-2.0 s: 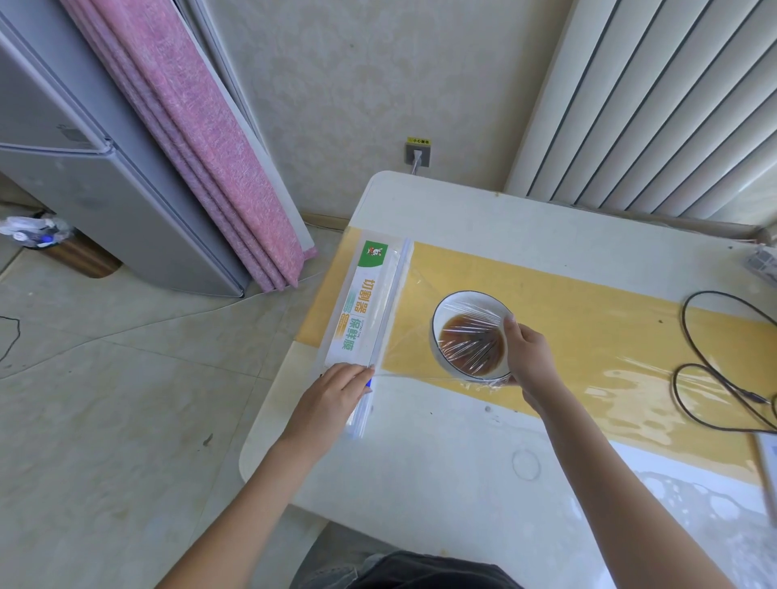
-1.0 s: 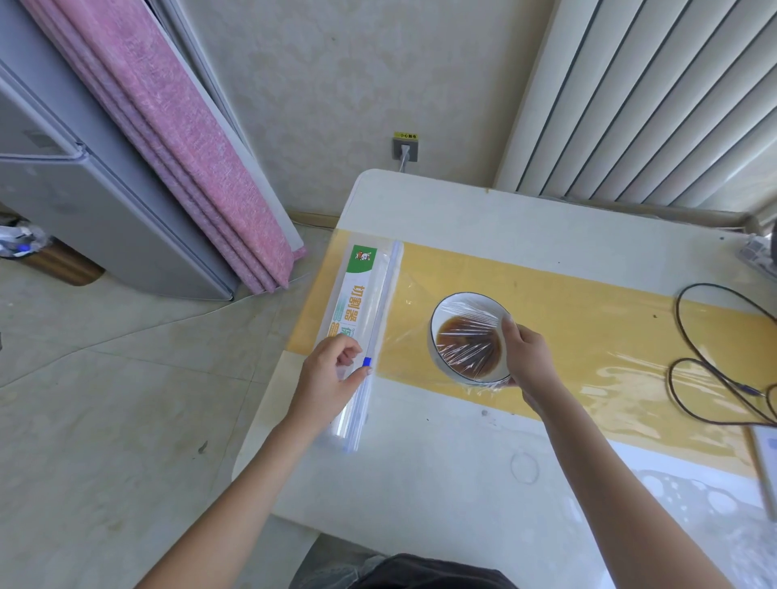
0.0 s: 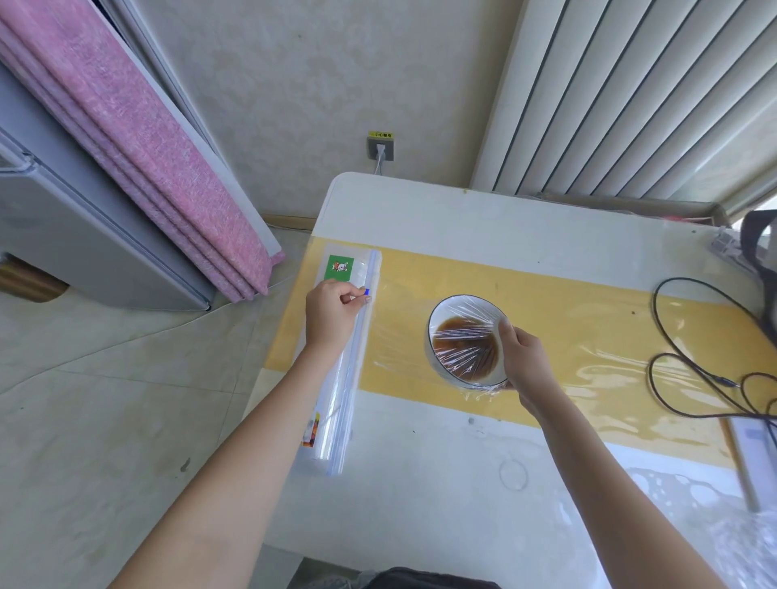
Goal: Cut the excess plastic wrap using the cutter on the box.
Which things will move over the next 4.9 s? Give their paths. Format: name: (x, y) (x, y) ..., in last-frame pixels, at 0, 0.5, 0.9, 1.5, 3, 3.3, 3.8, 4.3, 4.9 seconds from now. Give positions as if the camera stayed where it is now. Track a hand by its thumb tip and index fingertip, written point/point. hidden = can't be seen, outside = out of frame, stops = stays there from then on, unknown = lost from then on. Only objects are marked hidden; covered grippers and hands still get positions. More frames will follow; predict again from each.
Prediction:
white bowl of brown soup: (469, 341) (474, 340) (470, 340) (467, 335) (491, 339) (493, 338) (490, 347) (491, 342) (503, 342)
sheet of clear plastic wrap: (437, 339) (446, 334) (443, 333) (441, 329) (460, 332) (463, 332) (461, 341) (464, 338) (477, 338)
left hand: (367, 297)/(361, 297) (375, 274)/(367, 276) (373, 266)/(371, 260) (376, 251)/(377, 244) (367, 274)/(376, 273) (360, 296)/(372, 288) (362, 290)/(370, 294) (381, 322)/(383, 327) (372, 316)/(386, 310)
right hand: (503, 318)/(493, 347) (508, 317)/(493, 346) (503, 316)/(491, 347) (499, 311)/(488, 342) (526, 319)/(516, 352) (528, 317)/(516, 349) (526, 326)/(517, 358) (527, 321)/(516, 352) (541, 323)/(527, 353)

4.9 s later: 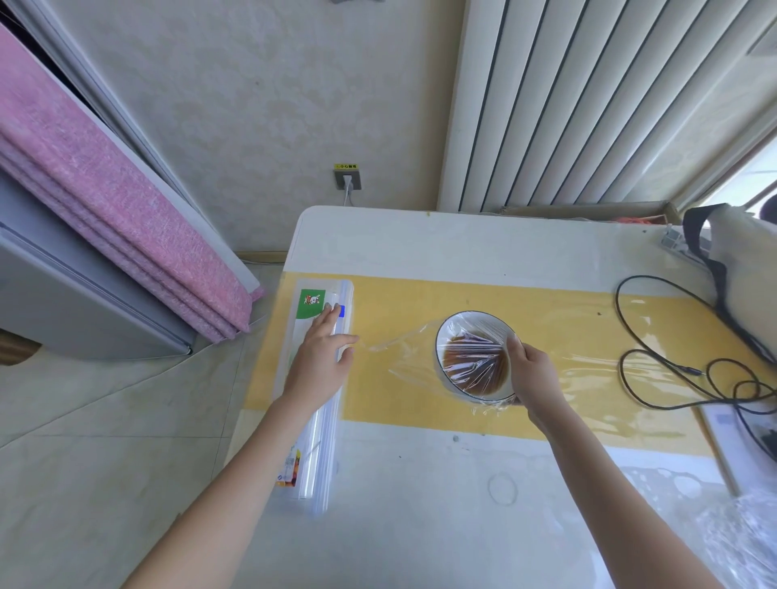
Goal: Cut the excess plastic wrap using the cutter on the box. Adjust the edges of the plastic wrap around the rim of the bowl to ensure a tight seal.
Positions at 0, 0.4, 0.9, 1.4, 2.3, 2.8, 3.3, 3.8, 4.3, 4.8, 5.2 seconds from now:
white bowl of brown soup: (476, 357) (474, 366) (474, 407) (460, 412) (434, 413) (432, 419) (425, 415) (431, 412) (434, 405) (434, 387) (428, 374)
sheet of clear plastic wrap: (452, 356) (460, 367) (460, 405) (453, 410) (434, 416) (432, 422) (425, 417) (431, 415) (434, 407) (434, 390) (428, 374)
left hand: (346, 346)/(359, 338) (422, 352)/(423, 356) (399, 358)/(387, 369) (396, 364)/(386, 381) (425, 394)/(434, 397) (434, 392)/(443, 392) (418, 385)/(427, 400) (427, 383)/(423, 387) (415, 405)/(397, 410) (412, 360)/(436, 361) (397, 340)/(424, 357)
right hand: (509, 335)/(501, 365) (507, 338)/(500, 370) (501, 372)/(508, 402) (491, 376)/(489, 406) (467, 371)/(474, 411) (463, 370)/(482, 410) (452, 368)/(475, 404) (456, 363)/(484, 396) (463, 357)/(487, 393) (459, 338)/(481, 374) (449, 312)/(446, 337)

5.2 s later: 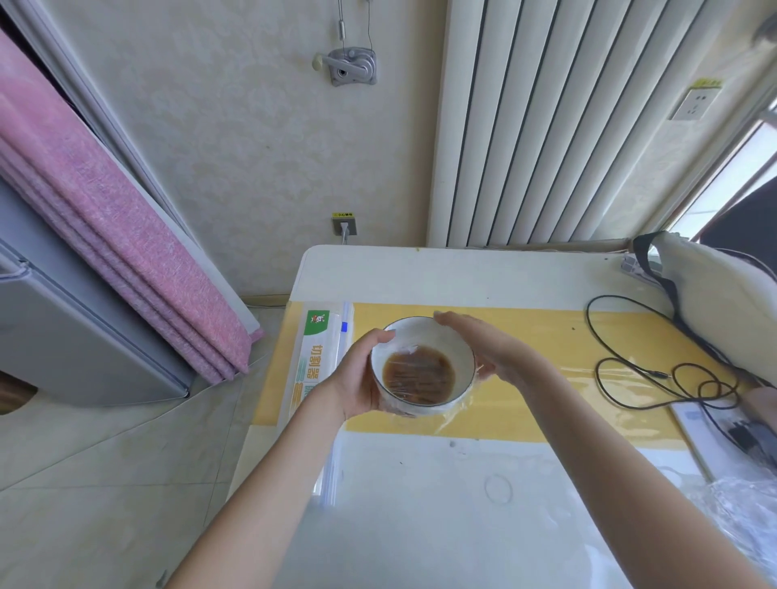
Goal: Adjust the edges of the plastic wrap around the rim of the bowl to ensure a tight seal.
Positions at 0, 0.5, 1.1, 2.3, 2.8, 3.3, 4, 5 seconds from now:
white bowl of brown soup: (422, 364) (395, 344) (398, 351) (393, 355) (411, 357) (406, 365) (404, 332) (409, 346)
sheet of clear plastic wrap: (422, 364) (398, 345) (399, 351) (394, 356) (411, 358) (406, 366) (409, 336) (413, 348)
left hand: (396, 335)/(418, 348) (367, 333)/(377, 333) (367, 344)/(382, 343) (358, 346)/(375, 343) (358, 333)/(384, 336) (385, 327)/(401, 342) (358, 303)/(381, 313) (367, 313)/(382, 326)
right hand: (438, 311)/(437, 336) (444, 359)/(434, 373) (448, 366)/(433, 372) (413, 357)/(406, 359) (432, 351)/(413, 348) (433, 356)/(423, 358) (440, 374)/(425, 365) (462, 345)/(436, 376)

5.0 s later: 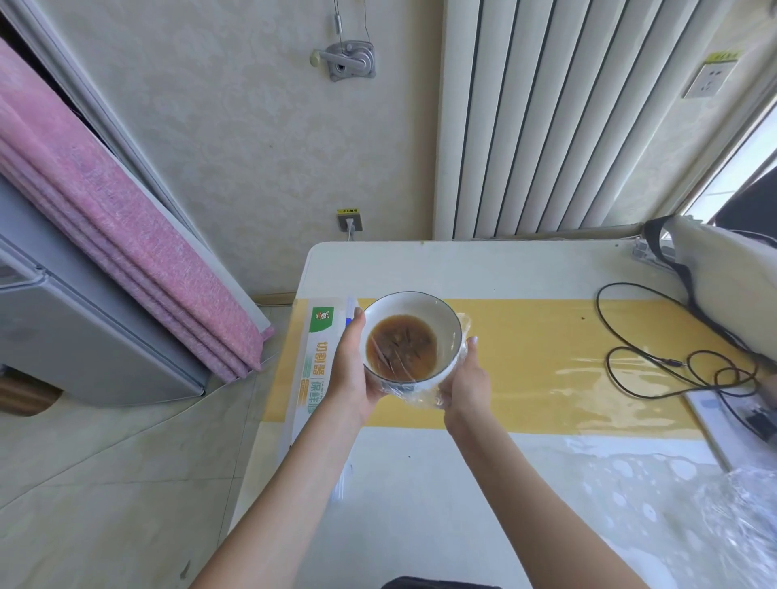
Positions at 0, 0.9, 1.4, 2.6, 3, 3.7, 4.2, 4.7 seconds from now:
white bowl of brown soup: (412, 340) (425, 359) (405, 359) (402, 364) (404, 366) (416, 362) (421, 361) (439, 348)
sheet of clear plastic wrap: (415, 342) (427, 359) (408, 359) (405, 364) (405, 366) (416, 363) (421, 362) (439, 350)
left hand: (368, 309)/(385, 321) (383, 321)/(416, 338) (369, 326)/(386, 334) (369, 326)/(382, 333) (374, 326)/(389, 333) (388, 321)/(407, 333) (398, 315)/(419, 336) (392, 364)/(408, 363)
right hand: (466, 338)/(439, 370) (424, 346)/(408, 348) (491, 312)/(460, 351) (454, 357)/(438, 360) (448, 308)/(431, 334) (429, 349)/(405, 346) (437, 302)/(412, 331) (469, 303)/(451, 326)

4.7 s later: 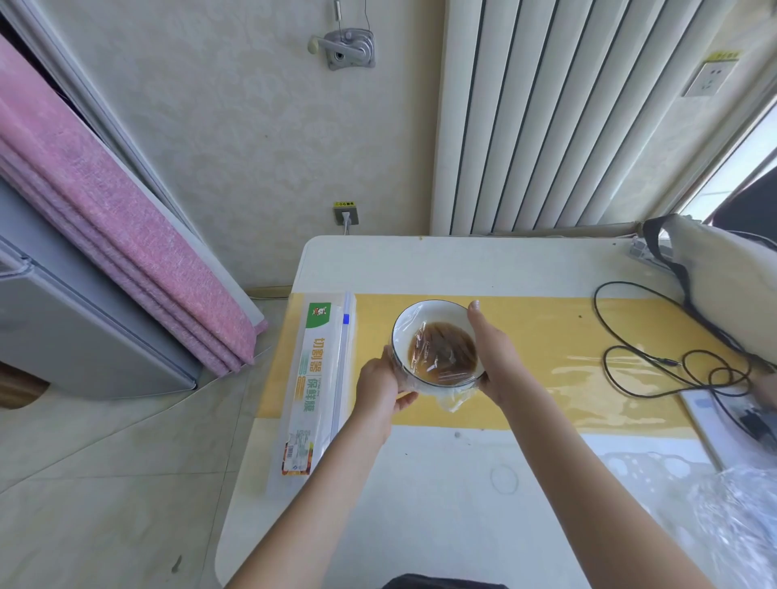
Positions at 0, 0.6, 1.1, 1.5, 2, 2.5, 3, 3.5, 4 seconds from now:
white bowl of brown soup: (438, 346) (447, 349) (441, 345) (436, 345) (428, 365) (428, 368) (424, 372) stops
sheet of clear plastic wrap: (438, 349) (439, 357) (437, 350) (435, 348) (428, 366) (428, 369) (424, 374) stops
left hand: (391, 362)/(407, 361) (368, 342)/(395, 360) (389, 358)/(398, 371) (387, 356)/(397, 359) (440, 366)/(456, 359) (418, 348)/(440, 347) (410, 378)/(420, 374) (414, 366)/(418, 357) (407, 385)/(413, 382)
right hand: (470, 302)/(451, 324) (480, 311)/(460, 337) (479, 303)/(459, 327) (475, 303)/(451, 324) (460, 314)/(443, 333) (456, 318)/(433, 340) (453, 320)/(431, 336) (448, 313)/(439, 346) (446, 318)/(426, 343)

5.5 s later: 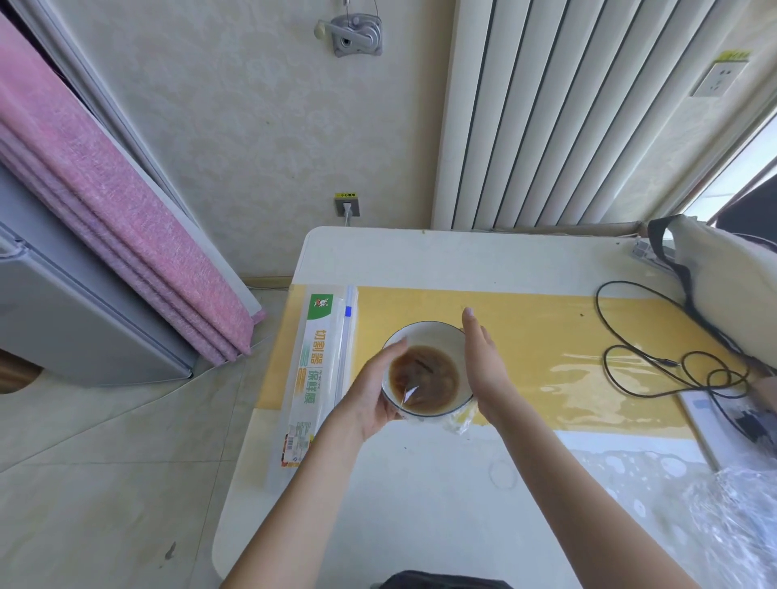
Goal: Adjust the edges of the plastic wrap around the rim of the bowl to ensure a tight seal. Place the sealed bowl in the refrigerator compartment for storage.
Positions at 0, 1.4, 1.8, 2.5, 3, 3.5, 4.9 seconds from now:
white bowl of brown soup: (429, 369) (409, 354) (406, 357) (408, 370) (401, 382) (386, 377) outside
sheet of clear plastic wrap: (430, 370) (410, 355) (407, 357) (408, 370) (401, 382) (386, 377) outside
left hand: (407, 334)/(424, 348) (369, 323)/(391, 336) (367, 327)/(379, 335) (362, 340)/(379, 349) (350, 354)/(397, 364) (351, 349)/(376, 355) outside
right hand: (467, 307)/(455, 321) (404, 388)/(394, 403) (418, 388)/(422, 391) (454, 324)/(408, 348) (418, 362)/(410, 362) (408, 316)/(386, 338) outside

